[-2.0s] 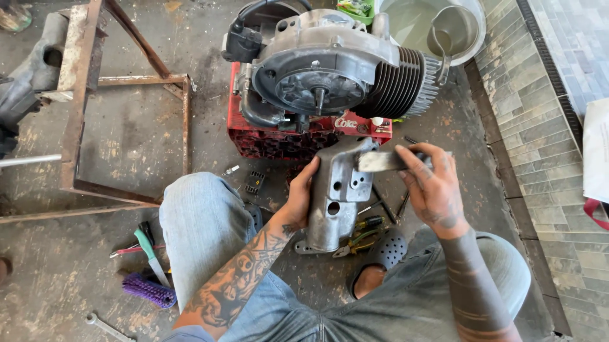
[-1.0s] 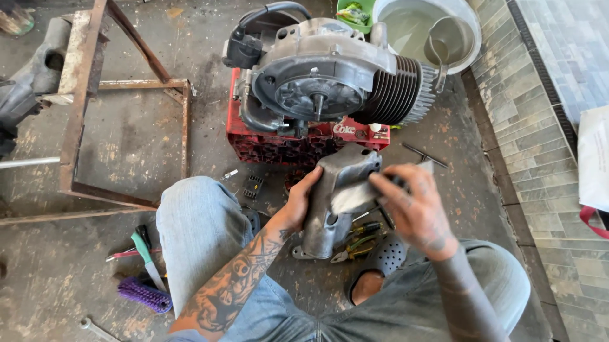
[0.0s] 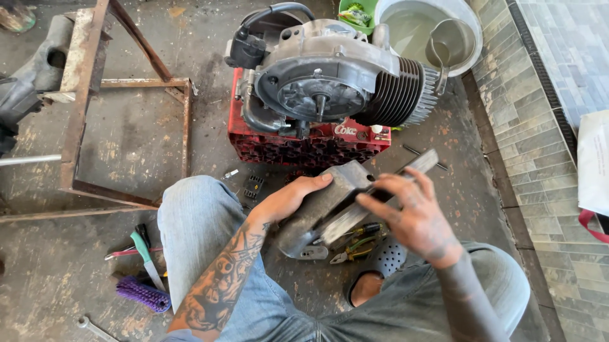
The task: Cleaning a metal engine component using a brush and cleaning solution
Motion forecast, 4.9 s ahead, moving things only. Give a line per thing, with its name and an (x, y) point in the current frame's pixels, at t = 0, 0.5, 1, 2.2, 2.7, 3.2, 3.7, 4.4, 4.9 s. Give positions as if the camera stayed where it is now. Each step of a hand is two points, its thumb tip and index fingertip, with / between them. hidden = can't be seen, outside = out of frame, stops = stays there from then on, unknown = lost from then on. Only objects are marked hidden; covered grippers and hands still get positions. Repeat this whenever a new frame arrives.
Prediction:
gray cast metal engine housing: (322, 208) (323, 196) (327, 196) (324, 198) (328, 194) (327, 195) (327, 202) (331, 196) (326, 187)
flat scrubbing brush: (379, 197) (380, 189) (376, 181) (398, 173) (363, 198) (398, 173) (382, 188) (388, 169) (358, 203)
left hand: (327, 181)/(336, 195) (322, 166)/(333, 174) (304, 155)/(333, 173) (305, 155)/(328, 171) (318, 168)/(333, 175) (316, 166)/(333, 172) (317, 175)/(332, 183) (308, 154)/(334, 175) (295, 150)/(326, 168)
right hand: (379, 205)/(358, 196) (385, 196)/(373, 178) (375, 188)/(370, 173) (399, 186)/(398, 159) (369, 208)/(364, 186) (399, 187)/(399, 160) (387, 196)/(385, 174) (391, 181)/(390, 156) (358, 207)/(346, 194)

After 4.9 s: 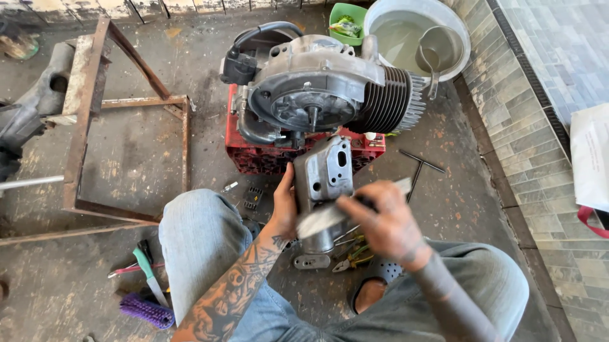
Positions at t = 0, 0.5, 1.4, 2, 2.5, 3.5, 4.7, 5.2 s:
gray cast metal engine housing: (322, 193) (308, 182) (290, 176) (274, 166) (281, 172) (321, 192) (333, 187) (325, 186)
flat scrubbing brush: (353, 207) (342, 212) (333, 202) (339, 179) (337, 202) (342, 209) (364, 206) (376, 197)
left hand: (288, 158)/(321, 174) (271, 154)/(307, 164) (261, 167)/(307, 155) (244, 162)/(287, 143) (248, 162)/(293, 145) (308, 175)/(311, 160) (312, 168)/(327, 171) (302, 167)/(317, 166)
right hand: (354, 211)/(340, 199) (349, 222)/(334, 202) (343, 214)/(341, 191) (338, 193)/(344, 169) (338, 210)/(338, 185) (344, 221)/(337, 195) (363, 219)/(356, 192) (376, 206)/(363, 186)

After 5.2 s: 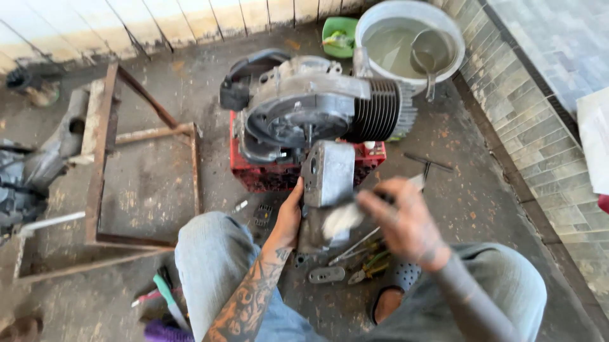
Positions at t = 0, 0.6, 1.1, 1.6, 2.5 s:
flat scrubbing brush: (372, 203) (384, 193) (366, 208) (373, 197) (371, 202)
left hand: (301, 179)/(317, 177) (305, 184)/(300, 156) (302, 180)/(295, 155) (320, 195)/(304, 159) (299, 182)/(310, 180)
right hand: (374, 212)/(359, 193) (385, 208)/(370, 191) (371, 216)/(351, 204) (371, 207)/(358, 191) (367, 208)/(357, 197)

